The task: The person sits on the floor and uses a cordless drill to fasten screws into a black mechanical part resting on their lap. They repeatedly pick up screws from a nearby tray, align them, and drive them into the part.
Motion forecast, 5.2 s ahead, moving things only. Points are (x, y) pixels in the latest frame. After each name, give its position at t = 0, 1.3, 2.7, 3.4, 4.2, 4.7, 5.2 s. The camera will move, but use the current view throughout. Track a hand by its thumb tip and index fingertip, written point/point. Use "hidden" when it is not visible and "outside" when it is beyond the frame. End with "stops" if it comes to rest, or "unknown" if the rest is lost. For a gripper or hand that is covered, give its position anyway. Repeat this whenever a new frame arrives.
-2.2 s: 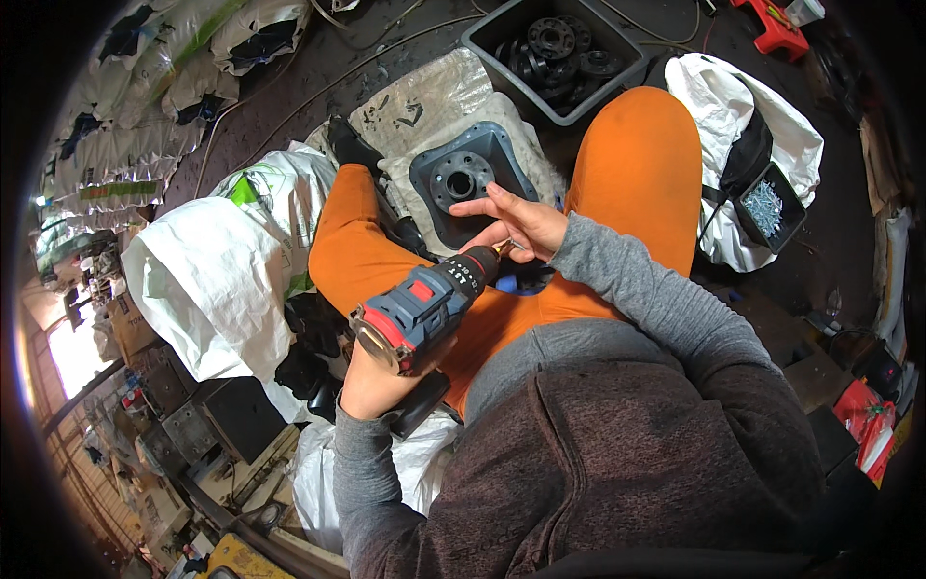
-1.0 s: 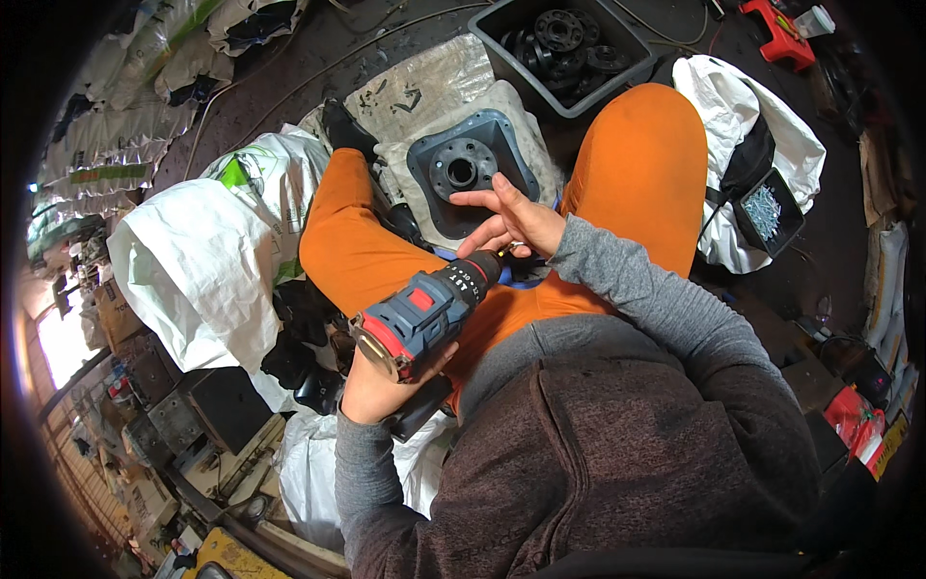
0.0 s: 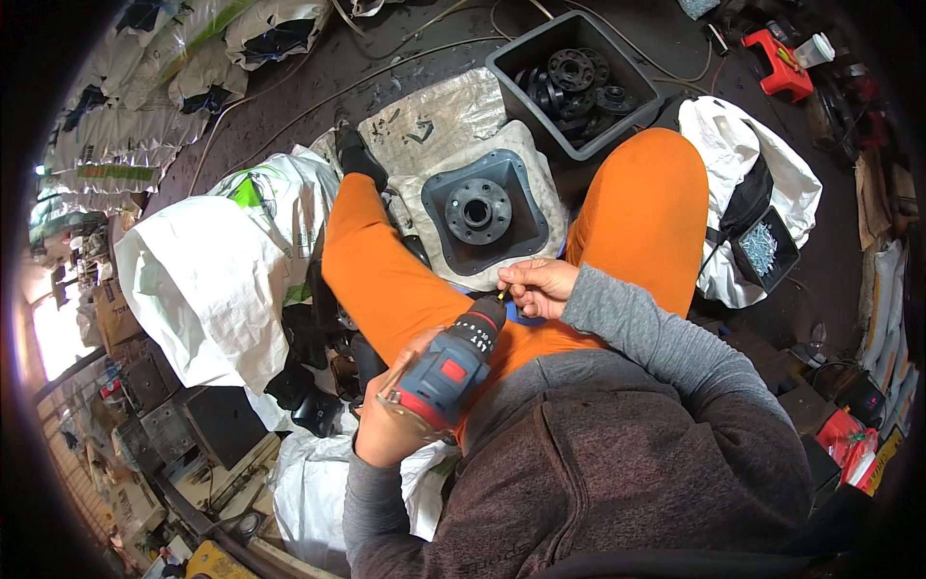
cordless drill: (450, 369) (426, 208) (433, 329) (451, 341) (431, 357) (431, 360) (410, 344)
small bunch of silver screws: hidden hidden hidden (754, 237) (533, 270) (515, 290) (505, 265)
silver screw: (506, 287) (486, 210) hidden hidden hidden hidden hidden
left hand: (449, 389)/(451, 353) (420, 249)/(419, 222) (441, 358)/(440, 338) (458, 378)/(444, 332) (450, 390)/(448, 353) (446, 388)/(451, 346) (439, 388)/(428, 343)
right hand: (502, 269)/(497, 284) (483, 208)/(487, 211) (744, 215)/(747, 214) (747, 235)/(752, 231) (542, 278)/(539, 267) (537, 285)/(524, 278) (525, 268)/(517, 262)

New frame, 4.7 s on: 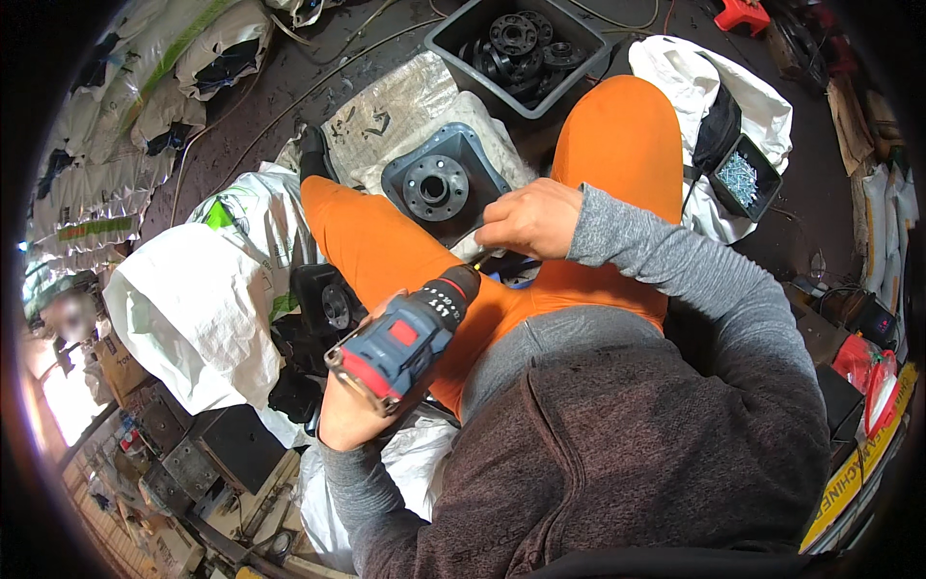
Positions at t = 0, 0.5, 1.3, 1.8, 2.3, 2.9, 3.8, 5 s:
cordless drill: (405, 337) (385, 328) (368, 311) (363, 279) (371, 274) (374, 260) (389, 297) (393, 257)
small bunch of silver screws: (483, 255) (470, 232) (464, 180) (460, 154) (458, 143) (458, 144) (464, 209) (458, 148)
left hand: (426, 364)/(422, 320) (421, 366)/(403, 322) (407, 339)/(400, 306) (388, 297)/(384, 268) (386, 291)/(375, 249) (387, 292)/(379, 257) (433, 317)/(426, 295) (416, 281)/(411, 248)
right hand: (505, 246)/(491, 241) (491, 232)/(482, 227) (484, 191)/(467, 179) (452, 148)/(444, 144) (451, 166)/(445, 163) (453, 169)/(450, 166) (473, 215)/(457, 202) (440, 178)/(453, 180)

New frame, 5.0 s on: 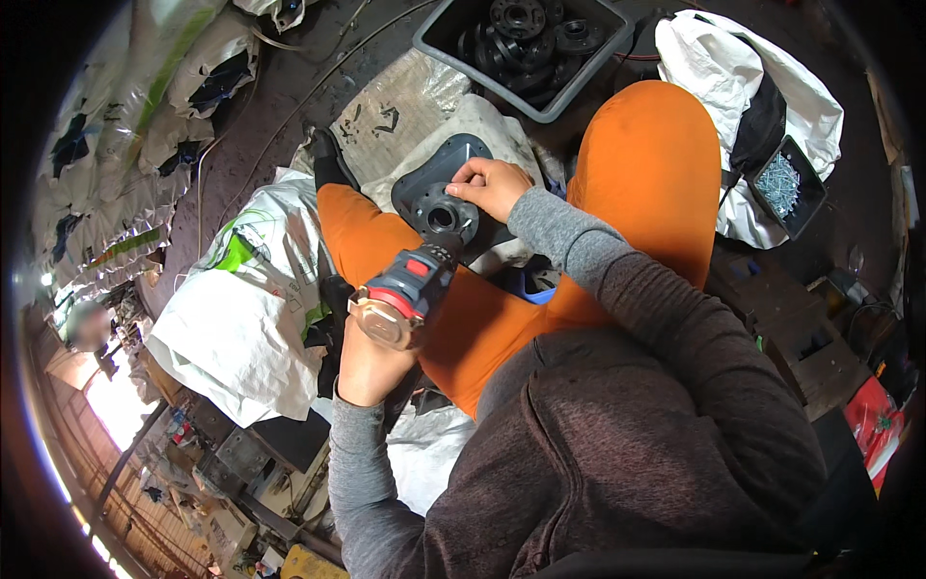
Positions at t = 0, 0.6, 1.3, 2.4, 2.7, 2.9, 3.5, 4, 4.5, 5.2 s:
cordless drill: (408, 285) (424, 290) (406, 258) (472, 354) (472, 354) (472, 354) (472, 354) (472, 354) (472, 354) (472, 346)
black square plastic housing: (446, 191) (446, 191) (446, 191) (346, 374) (338, 370) (338, 370) hidden hidden hidden hidden
black round flange with holes: (444, 216) (444, 216) (444, 216) (362, 369) (326, 375) (326, 375) hidden hidden hidden hidden
black square plastic housing: hidden hidden hidden hidden hidden hidden (239, 304) (358, 216) (452, 186) (452, 186)
large white woven sack: (239, 326) (239, 326) (239, 326) (239, 326) (239, 326) (243, 332) (249, 302) stops
small bunch of silver screws: (467, 155) (470, 158) (469, 155) (313, 339) (278, 392) hidden hidden hidden hidden hidden
left hand: (427, 322)/(420, 290) (427, 314)/(425, 273) (431, 292)/(429, 264) (350, 402)/(351, 389) (343, 398)/(344, 394) (224, 368)/(221, 362) (230, 305)/(222, 307) (313, 267)/(317, 255) (433, 286)/(415, 257) (439, 364)/(436, 345)
right hand: (450, 192)/(466, 188) (445, 198)/(467, 200) (442, 189)/(464, 192) (345, 322)/(338, 311) (281, 389)/(268, 389) (264, 339)/(258, 321) (345, 264)/(317, 253) (585, 49)/(584, 30) (574, 38)/(571, 21) (469, 224)/(433, 205)

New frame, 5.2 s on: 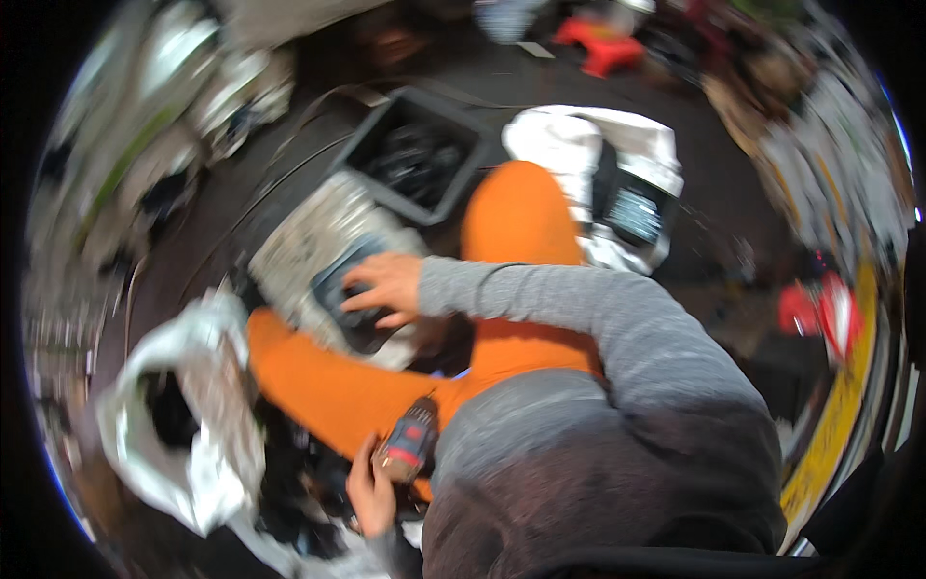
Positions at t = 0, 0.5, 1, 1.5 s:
left hand: (382, 458)/(374, 443) (396, 451)/(382, 442) (400, 458)/(382, 449) (404, 458)/(382, 449)
right hand: (383, 319)/(352, 303) (619, 214)/(627, 193) (605, 220)/(615, 194) (605, 217)/(613, 198)

